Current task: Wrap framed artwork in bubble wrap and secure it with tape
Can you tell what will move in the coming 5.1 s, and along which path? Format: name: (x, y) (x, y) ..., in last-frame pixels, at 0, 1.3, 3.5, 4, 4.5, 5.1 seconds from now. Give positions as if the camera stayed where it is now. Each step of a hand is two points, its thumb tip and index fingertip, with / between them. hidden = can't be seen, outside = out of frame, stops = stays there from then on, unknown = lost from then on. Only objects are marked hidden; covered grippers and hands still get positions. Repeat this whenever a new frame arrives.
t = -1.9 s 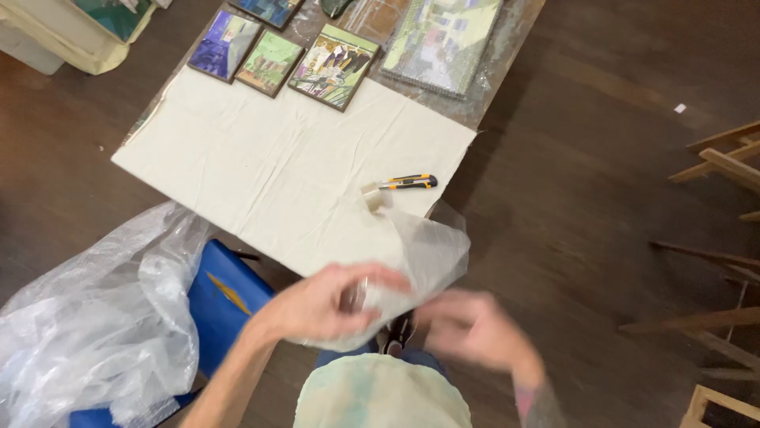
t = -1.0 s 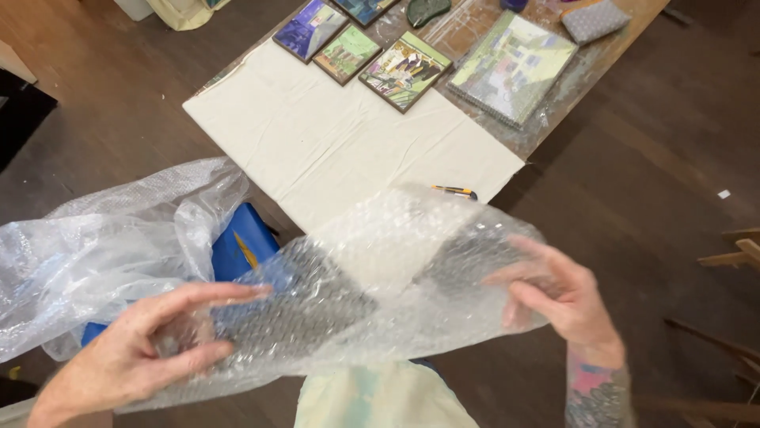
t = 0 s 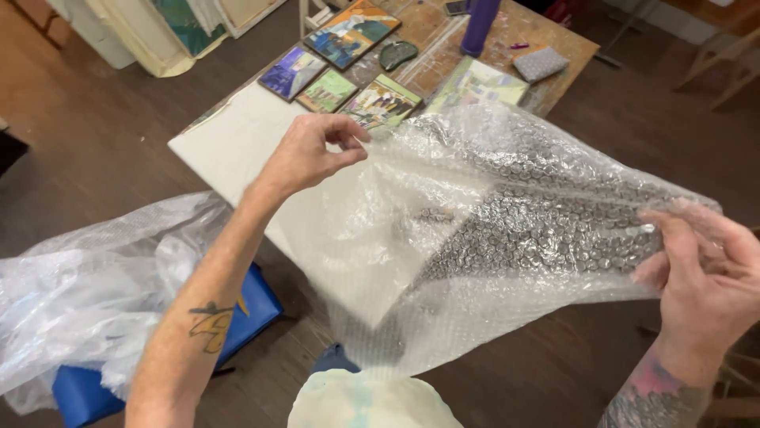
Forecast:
cut sheet of bubble wrap: (487, 232) (176, 220) (298, 232) stops
framed orange and blue painting: (351, 32) (351, 32) (351, 32) (323, 36) (338, 66) (272, 176)
left hand: (365, 153)/(365, 143) (102, 156)/(95, 119) unknown
right hand: (671, 213)/(679, 207) (344, 334)/(342, 315) (338, 61)/(353, 73) (364, 63)/(367, 61) (341, 94)/(361, 84) (301, 225)/(307, 225)

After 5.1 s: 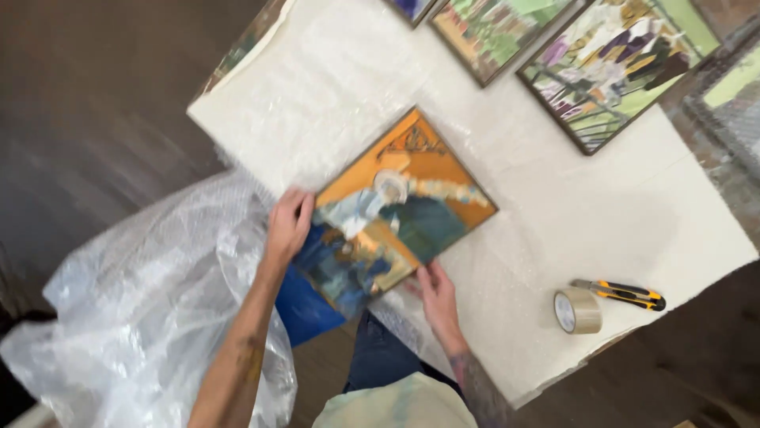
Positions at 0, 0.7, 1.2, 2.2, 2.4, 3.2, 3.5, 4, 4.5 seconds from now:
cut sheet of bubble wrap: (380, 220) (380, 220) (435, 251) (409, 257) (409, 257) (425, 259) (423, 255) (388, 238) (390, 239)
framed orange and blue painting: (389, 214) (395, 189) stops
left hand: (313, 194)/(316, 201) (340, 270)/(344, 265) (338, 250)/(331, 249) (309, 275)/(286, 273) (341, 266)/(320, 255) (317, 255)/(316, 245) (326, 255)/(324, 245) (261, 142)/(239, 109) (269, 199)/(267, 197)
right hand: (421, 266)/(424, 251) (435, 238)/(440, 231) (426, 246)/(431, 239) (497, 202)/(500, 182) (497, 205)/(501, 166) (530, 188)/(537, 187) (530, 188)/(536, 181) (445, 136)/(434, 112) (362, 69)/(361, 62)

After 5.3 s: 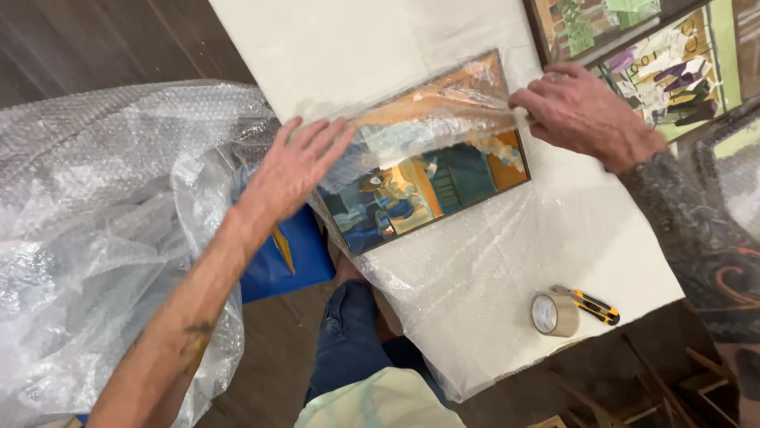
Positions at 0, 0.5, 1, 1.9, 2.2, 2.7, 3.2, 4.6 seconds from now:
cut sheet of bubble wrap: (445, 226) (447, 233) (442, 229) (470, 239) (453, 230) (430, 231) (443, 238) (443, 238)
framed orange and blue painting: (422, 155) (422, 155) (422, 155) (435, 144) (426, 143) stops
left hand: (298, 162)/(350, 126) (302, 223)/(294, 221) (369, 237)/(365, 210) (367, 155)/(374, 148) (375, 184)/(383, 172) (365, 260)/(361, 255) (350, 263)/(324, 261) (538, 374)/(518, 332)
right hand: (529, 118)/(517, 104) (537, 129)/(526, 131) (504, 203)/(503, 191) (413, 229)/(438, 217) (430, 236)/(448, 215) (539, 195)/(548, 194) (546, 223)/(559, 216) (575, 318)/(601, 298)

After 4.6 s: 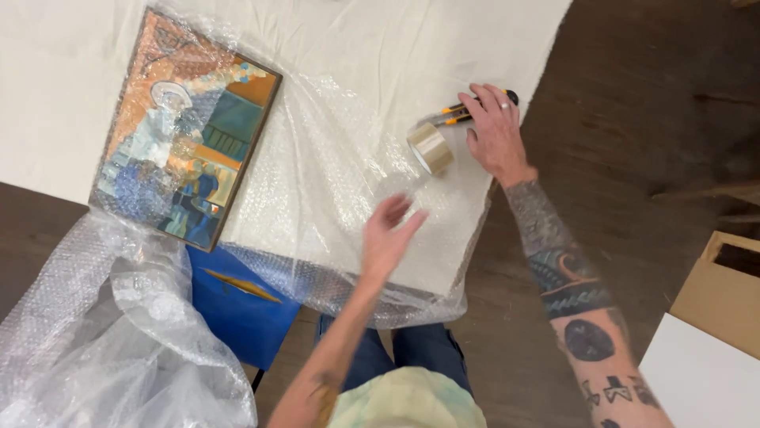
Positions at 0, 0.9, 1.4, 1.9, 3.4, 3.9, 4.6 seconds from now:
roll of packing tape: (430, 150) (448, 73) (460, 70) (465, 72) (409, 38) (494, 29) hidden
yellow and black utility knife: (469, 111) (508, 49) (521, 45) (544, 49) outside (591, 33) (531, 170)
left hand: (430, 214)/(403, 194) (460, 59)/(447, 36) (469, 36)/(470, 41) (476, 33)/(476, 43) (434, 7)/(411, 5) (512, 31)/(505, 22) (497, 132)/(497, 120)
right hand: (471, 135)/(461, 96) (501, 71)/(508, 48) (507, 71)/(520, 49) (508, 58)/(516, 53) outside (564, 23)/(588, 25) (507, 159)/(519, 169)

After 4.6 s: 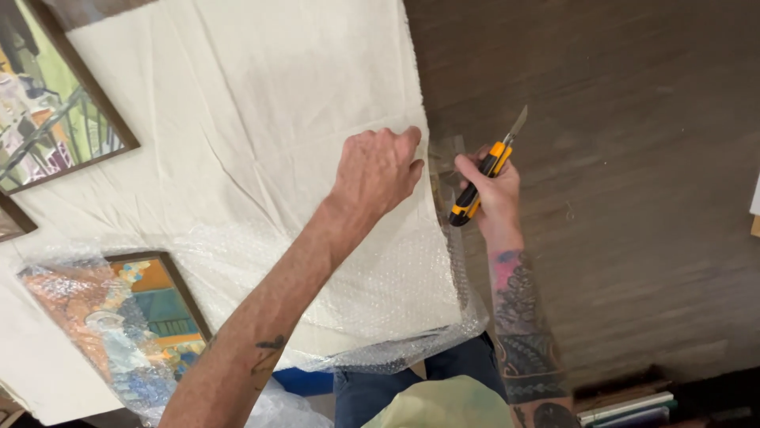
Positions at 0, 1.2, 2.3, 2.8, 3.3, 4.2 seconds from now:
cut sheet of bubble wrap: (273, 309) (273, 309) (273, 309) (284, 296) (302, 274) (283, 300)
framed orange and blue painting: (125, 339) (125, 339) (168, 311) (169, 328) (188, 310) (146, 339)
yellow and black utility knife: (487, 170) (467, 244) (230, 256) (236, 224) (225, 239) (197, 279)
left hand: (416, 169)/(409, 153) (262, 253)/(233, 242) (135, 378)/(105, 376) (156, 400)/(148, 397) (173, 411)/(185, 391) (300, 401)/(297, 392)
right hand: (457, 159)/(478, 158) (460, 247)/(456, 233) (236, 269)/(226, 246) (191, 227)/(184, 200) unknown

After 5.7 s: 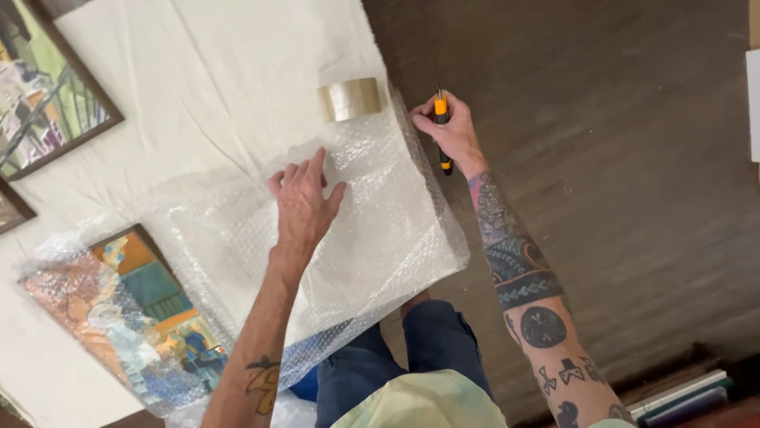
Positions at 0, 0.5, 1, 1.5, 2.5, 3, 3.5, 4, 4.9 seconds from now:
cut sheet of bubble wrap: (261, 262) (269, 263) (285, 260) (296, 255) (313, 248) (309, 271) (300, 274) (245, 318) (220, 340)
framed orange and blue painting: (128, 323) (128, 323) (128, 323) (128, 323) (128, 323) (128, 323) (180, 293) (177, 302) (172, 311)
yellow and black utility knife: (442, 125) (444, 112) (446, 111) (437, 104) (563, 141) (531, 214) (539, 173) (253, 275) (108, 235)
left hand: (341, 188)/(324, 154) (359, 185)/(350, 171) (405, 165)/(404, 125) (407, 123)/(403, 109) (428, 325)/(411, 289) (387, 386)/(363, 368) (212, 397)/(220, 394) (224, 398)/(231, 394) (208, 410)/(211, 404)
right hand: (413, 117)/(424, 111) (412, 104)/(427, 101) (431, 117)/(438, 107) (420, 105)/(424, 99) (523, 159)/(532, 142) (515, 245)/(526, 216) (524, 189)/(545, 168) (250, 294)/(250, 276) (105, 247)/(100, 237)

